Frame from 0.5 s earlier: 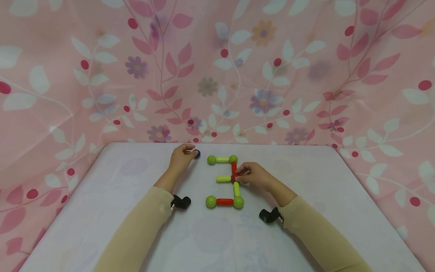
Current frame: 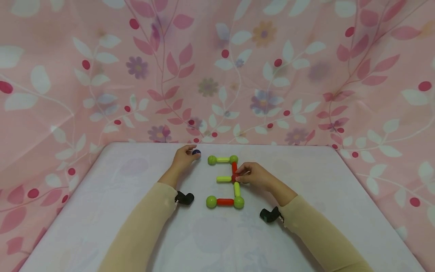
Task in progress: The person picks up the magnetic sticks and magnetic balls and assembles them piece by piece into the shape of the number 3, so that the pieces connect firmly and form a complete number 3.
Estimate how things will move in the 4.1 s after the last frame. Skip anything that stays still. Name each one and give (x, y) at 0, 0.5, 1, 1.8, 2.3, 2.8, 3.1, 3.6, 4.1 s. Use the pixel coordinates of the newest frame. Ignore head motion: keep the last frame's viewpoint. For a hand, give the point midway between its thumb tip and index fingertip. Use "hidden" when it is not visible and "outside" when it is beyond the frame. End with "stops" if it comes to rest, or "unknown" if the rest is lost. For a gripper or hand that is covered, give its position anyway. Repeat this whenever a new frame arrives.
dark blue magnetic ball: (196, 153) (197, 154) (197, 156) (201, 169) (207, 175) (212, 179) stops
left hand: (195, 151) (196, 153) (196, 154) (201, 168) (207, 175) (212, 179) stops

